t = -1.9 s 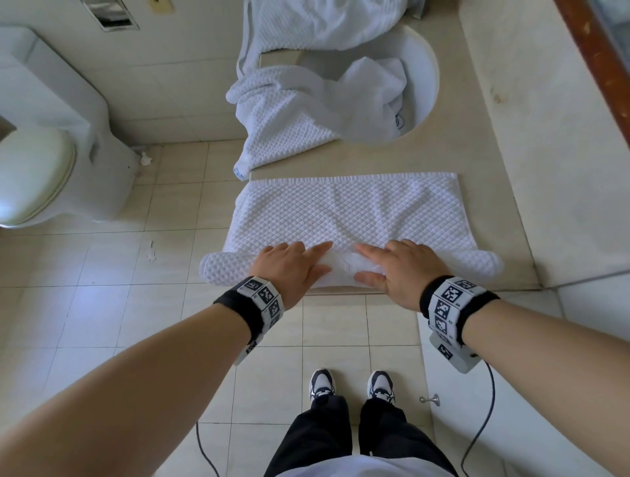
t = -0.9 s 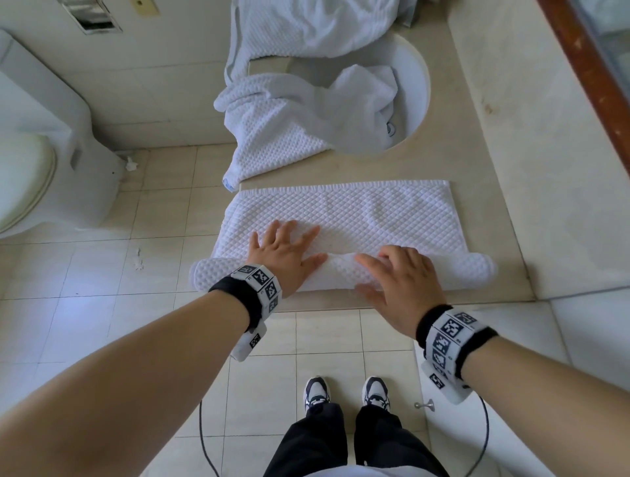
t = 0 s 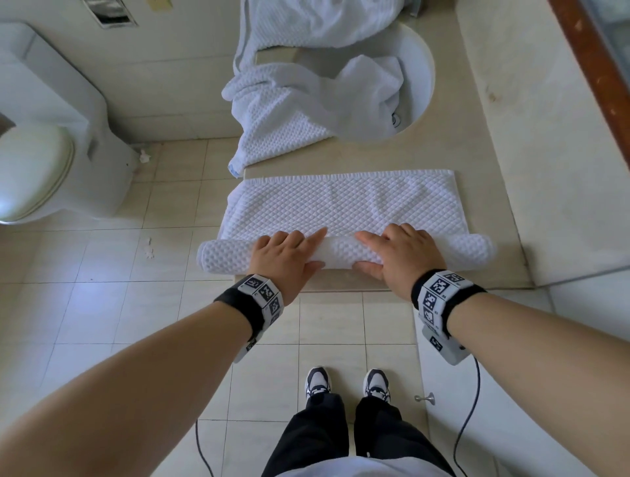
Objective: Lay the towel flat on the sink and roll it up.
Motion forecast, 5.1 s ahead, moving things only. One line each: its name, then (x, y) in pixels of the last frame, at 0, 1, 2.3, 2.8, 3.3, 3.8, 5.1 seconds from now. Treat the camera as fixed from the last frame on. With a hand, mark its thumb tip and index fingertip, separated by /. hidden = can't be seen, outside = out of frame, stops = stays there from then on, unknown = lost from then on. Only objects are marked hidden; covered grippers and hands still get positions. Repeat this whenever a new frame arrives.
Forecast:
white waffle-textured towel: (343, 228) (355, 235) (349, 238) (344, 248) stops
left hand: (321, 262)/(320, 229) (338, 241)/(339, 222) (330, 257)/(328, 225) (325, 248)/(323, 229) (325, 239)/(321, 222) (323, 272)/(319, 232) (324, 250)/(319, 223)
right hand: (358, 263)/(362, 234) (370, 245)/(379, 224) (367, 265)/(371, 233) (355, 257)/(359, 229) (356, 254)/(361, 231) (357, 267)/(358, 227) (351, 245)/(353, 210)

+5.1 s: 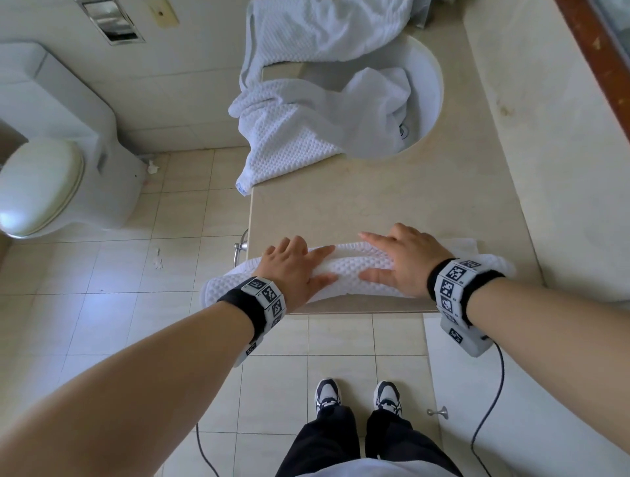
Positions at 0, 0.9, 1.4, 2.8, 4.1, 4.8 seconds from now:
white waffle-textured towel: (351, 269) (349, 264) (351, 265) (337, 267) (179, 39) outside
left hand: (335, 274)/(329, 244) (328, 295)/(317, 255) (331, 279)/(322, 239) (318, 284)/(301, 241) (120, 15)/outside outside
right hand: (362, 269)/(364, 230) (365, 281)/(367, 240) (364, 276)/(371, 242) (359, 283)/(363, 237) (177, 19)/outside outside

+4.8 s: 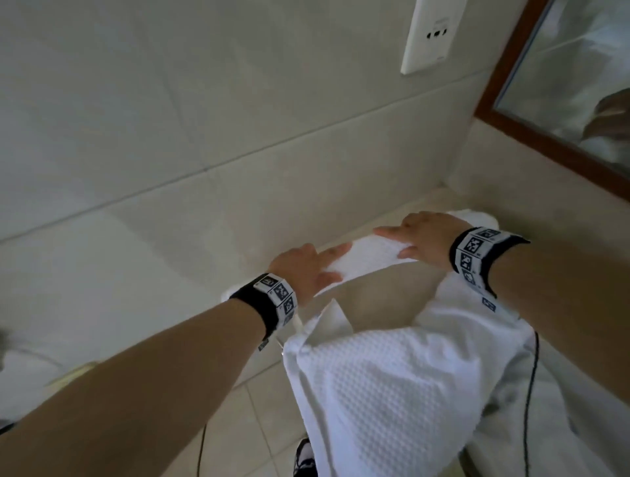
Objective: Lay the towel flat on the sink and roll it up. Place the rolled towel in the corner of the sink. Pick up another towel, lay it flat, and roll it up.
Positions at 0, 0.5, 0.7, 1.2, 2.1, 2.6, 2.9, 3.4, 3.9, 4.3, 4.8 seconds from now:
white waffle-textured towel: (366, 255) (377, 237) (372, 235) (365, 231) (371, 226) stops
white towel with embossed flower: (413, 379) (413, 379) (413, 379) (413, 379) (427, 362) (434, 385) (471, 432) outside outside outside outside
left hand: (343, 272)/(347, 240) (354, 241)/(357, 217) (346, 246)/(354, 218) (307, 269)/(309, 243) (305, 362)/(317, 349) (314, 433)/(332, 390) outside outside outside outside unknown
right hand: (395, 248)/(374, 222) (407, 219)/(390, 201) (406, 216)/(395, 198) (383, 258)/(380, 236) (324, 437)/(343, 409) outside outside outside outside unknown

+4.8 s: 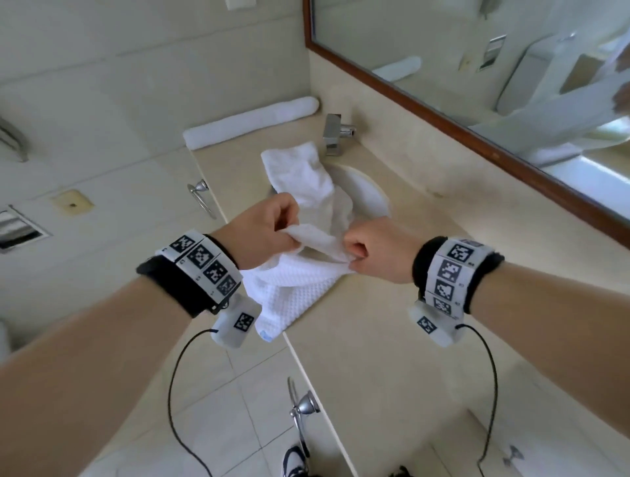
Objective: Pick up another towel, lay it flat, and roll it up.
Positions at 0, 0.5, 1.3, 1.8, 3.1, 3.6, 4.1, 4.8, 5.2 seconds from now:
white towel with embossed flower: (310, 221) (412, 246) (440, 234) (469, 199) (512, 60) outside outside (371, 237) (374, 271)
left hand: (302, 243)/(290, 224) (387, 287)/(366, 280) (335, 236)/(353, 201) (309, 205)/(350, 208) outside outside unknown
right hand: (355, 262)/(367, 250) (430, 211)/(457, 200) (484, 223)/(458, 226) (505, 114)/(484, 140) outside outside outside (439, 206)/(408, 187) (482, 306)/(461, 294)

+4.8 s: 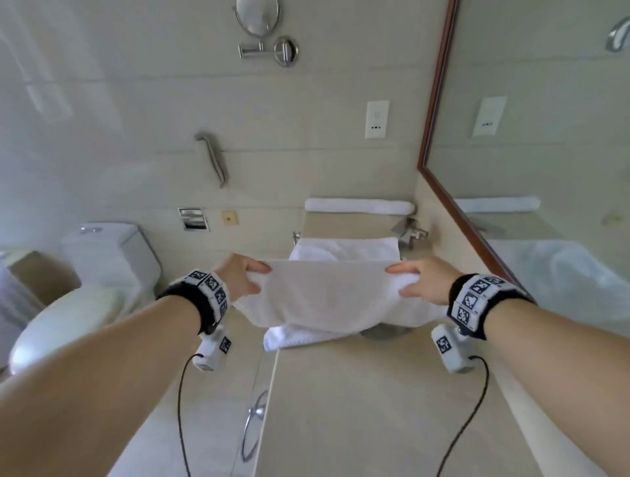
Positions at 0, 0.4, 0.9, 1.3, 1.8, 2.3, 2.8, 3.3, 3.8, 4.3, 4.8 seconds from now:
white towel with embossed flower: (335, 287) (341, 323) (342, 356) (345, 351) (348, 340) (347, 340) (347, 352) (352, 373) (357, 360) (352, 352) (350, 355)
left hand: (258, 291)/(271, 275) (248, 410)/(265, 396) (247, 455)/(257, 460) (258, 417)/(268, 424) (293, 410)/(298, 408) (303, 439)/(306, 424) (297, 443)/(303, 439) (291, 464)/(297, 458) (290, 437)/(295, 434) (297, 428)/(298, 410) (305, 446)/(302, 411)
right hand: (401, 294)/(385, 272) (417, 403)/(406, 384) (419, 465)/(445, 446) (417, 429)/(437, 423) (397, 424)/(403, 408) (398, 446)/(400, 415) (410, 459)/(409, 434) outside/(417, 468) (422, 448)/(419, 433) (417, 438)/(421, 417) (410, 462)/(402, 435)

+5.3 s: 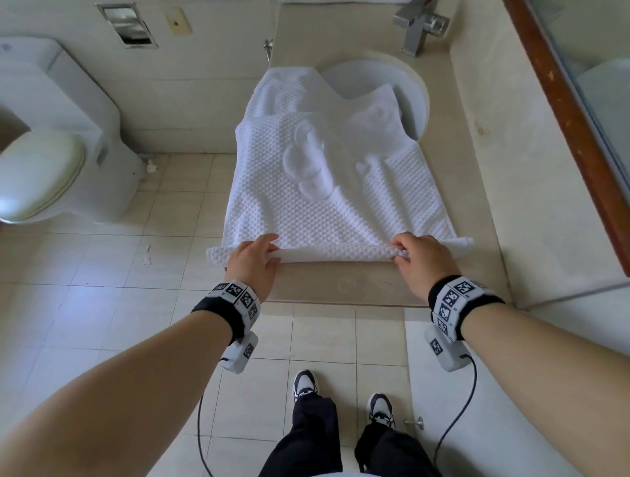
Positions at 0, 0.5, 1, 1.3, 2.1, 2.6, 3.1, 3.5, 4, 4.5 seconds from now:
white towel with embossed flower: (333, 172) (342, 190) (340, 189) (338, 188) (339, 191) (337, 203) (337, 198) (337, 195) (337, 201) (335, 205)
left hand: (275, 257)/(276, 236) (286, 270)/(284, 255) (288, 259)/(288, 233) (288, 261)/(289, 236) (289, 263)/(285, 242) (287, 263)/(287, 252) (291, 256)/(284, 232) (290, 253)/(289, 234) (293, 277)/(287, 253) (284, 272)/(280, 250)
right hand: (396, 256)/(396, 248) (408, 261)/(412, 254) (401, 253)/(412, 242) (403, 260)/(398, 252) (395, 262)/(400, 246) (387, 268)/(395, 256) (378, 258)/(401, 232) (377, 255)/(400, 227) (385, 264)/(384, 251) (387, 279)/(387, 260)

